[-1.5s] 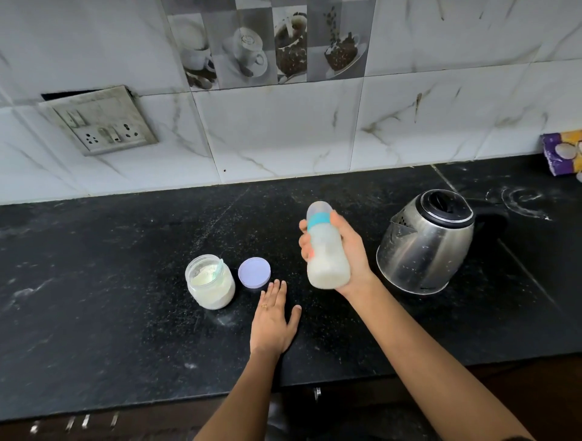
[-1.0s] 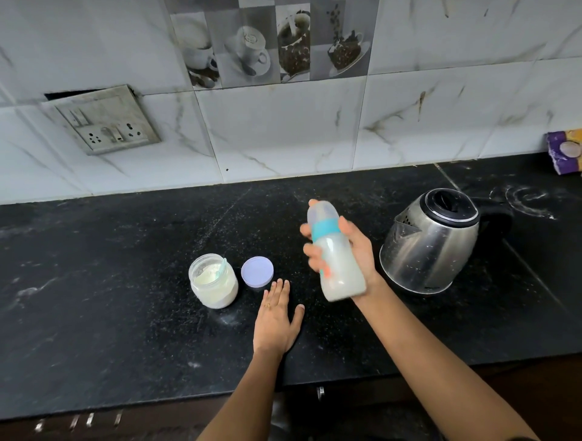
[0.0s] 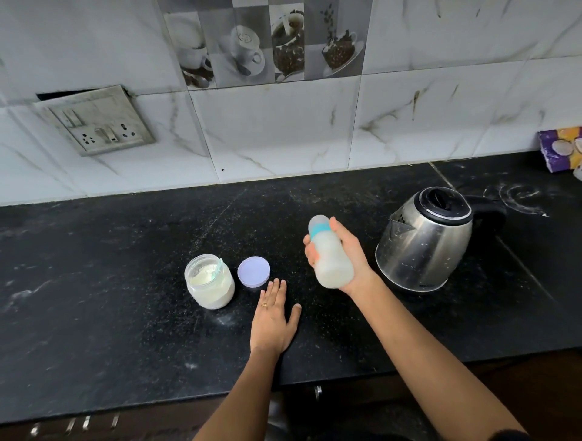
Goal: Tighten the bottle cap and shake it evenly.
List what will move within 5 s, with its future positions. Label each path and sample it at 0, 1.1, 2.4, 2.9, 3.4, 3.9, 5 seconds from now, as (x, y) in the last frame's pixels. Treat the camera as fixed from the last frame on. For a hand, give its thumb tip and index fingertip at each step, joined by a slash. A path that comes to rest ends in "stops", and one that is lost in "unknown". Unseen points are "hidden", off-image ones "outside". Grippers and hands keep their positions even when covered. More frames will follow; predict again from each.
baby bottle with blue collar: (329, 253) (329, 234) (335, 248) (336, 229) (331, 245) (338, 247) (328, 229)
right hand: (325, 218)/(299, 230) (339, 206)/(316, 208) (328, 220)/(309, 216) (346, 204)/(321, 201) (335, 218)/(316, 216) (331, 214)/(312, 214) (341, 196)/(303, 201)

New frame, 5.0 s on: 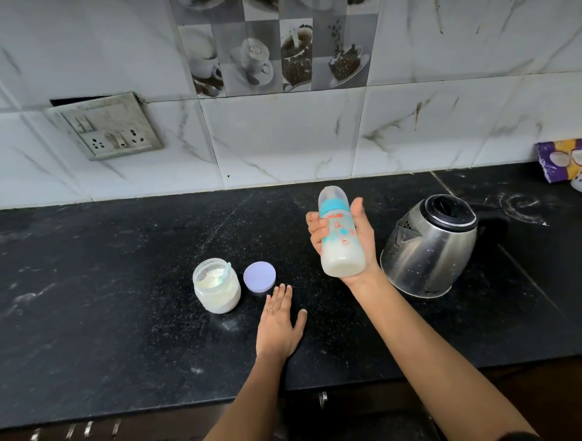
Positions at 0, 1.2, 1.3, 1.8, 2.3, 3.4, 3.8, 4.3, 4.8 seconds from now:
baby bottle with blue collar: (339, 234) (344, 233) (344, 223) (341, 240) (338, 235) (343, 245) (346, 265) (341, 265) (334, 245)
right hand: (353, 201)/(314, 206) (337, 201)/(308, 206) (347, 196)/(317, 199) (340, 204)/(313, 205) (333, 203)/(310, 202) (345, 219)/(323, 221) (337, 228)/(314, 223) (327, 231)/(304, 236) (340, 212)/(316, 220)

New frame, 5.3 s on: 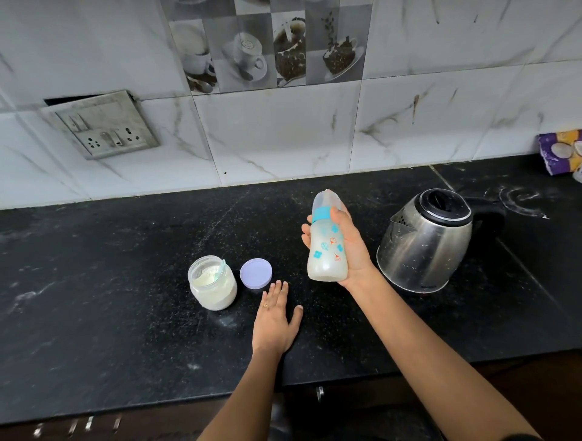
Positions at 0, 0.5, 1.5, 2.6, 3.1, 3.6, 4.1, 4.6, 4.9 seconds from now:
baby bottle with blue collar: (326, 239) (336, 225) (334, 228) (340, 227) (348, 261) (339, 239) (331, 229) (332, 261) (333, 252)
right hand: (329, 210)/(322, 198) (342, 198)/(324, 205) (339, 203)/(313, 205) (333, 198)/(305, 195) (331, 216)/(298, 199) (326, 208)/(297, 201) (330, 200)/(302, 199) (317, 219)/(289, 205) (318, 215)/(291, 208)

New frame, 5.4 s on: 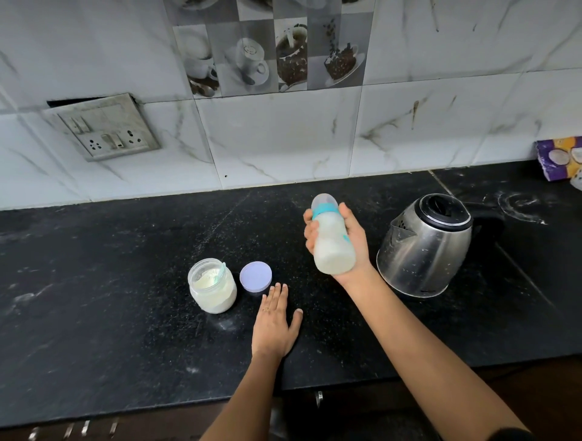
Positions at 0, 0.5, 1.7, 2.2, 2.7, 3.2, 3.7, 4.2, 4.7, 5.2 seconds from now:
right hand: (332, 208)/(306, 206) (326, 211)/(305, 218) (335, 212)/(309, 215) (328, 206)/(307, 206) (332, 207)/(316, 205) (349, 213)/(321, 212) (326, 206)/(309, 213) (336, 216)/(307, 214) (337, 215)/(310, 209) (350, 206)/(325, 200)

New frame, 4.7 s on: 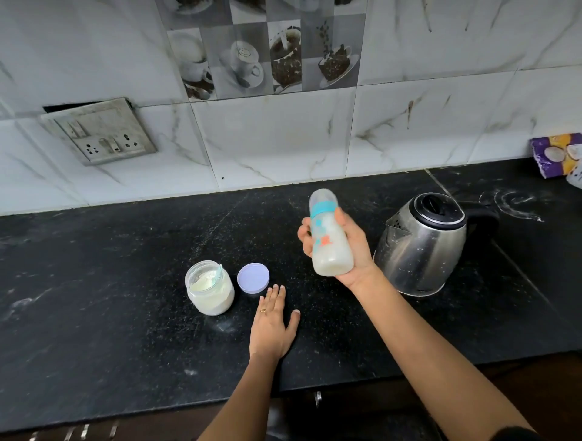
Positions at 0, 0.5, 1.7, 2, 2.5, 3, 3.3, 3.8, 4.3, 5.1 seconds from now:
baby bottle with blue collar: (328, 235) (335, 228) (324, 235) (332, 229) (334, 228) (326, 242) (321, 245) (320, 246) (324, 235) (341, 225)
right hand: (331, 216)/(305, 210) (343, 207)/(320, 201) (329, 220)/(322, 192) (332, 205)/(305, 205) (336, 207)/(310, 199) (319, 214)/(307, 203) (316, 221)/(310, 203) (315, 222)/(313, 203) (327, 210)/(326, 197) (345, 199)/(316, 199)

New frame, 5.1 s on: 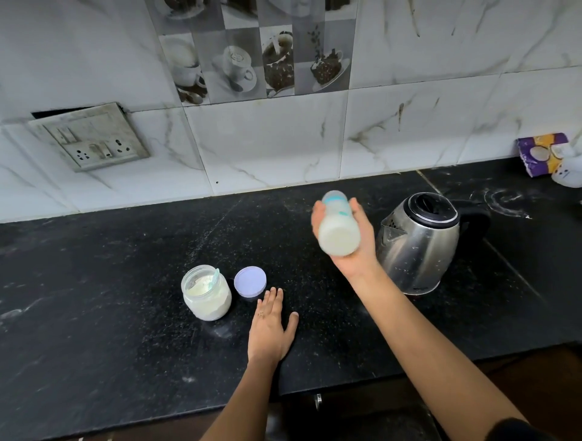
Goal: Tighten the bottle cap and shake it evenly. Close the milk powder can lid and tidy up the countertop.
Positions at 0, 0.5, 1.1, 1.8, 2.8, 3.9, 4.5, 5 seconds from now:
baby bottle with blue collar: (337, 225) (333, 228) (326, 227) (334, 245) (319, 269) (307, 266) stops
clear milk powder jar: (206, 294) (206, 294) (206, 294) (206, 294) (206, 294) (206, 289) (231, 281) (241, 289)
round lavender lid: (250, 282) (250, 282) (250, 282) (250, 282) (250, 282) (246, 281) (244, 260) (234, 276)
left hand: (294, 310)/(277, 285) (294, 310)/(278, 285) (294, 309)/(278, 285) (294, 310)/(278, 286) (294, 311)/(278, 286) (233, 294)/(182, 276) (257, 288)/(226, 262) (263, 292)/(232, 269)
right hand: (342, 199)/(313, 200) (337, 195)/(308, 205) (332, 195)/(314, 202) (329, 230)/(317, 203) (315, 277)/(318, 244) (243, 303)/(255, 257) (251, 278)/(227, 241) (243, 288)/(216, 273)

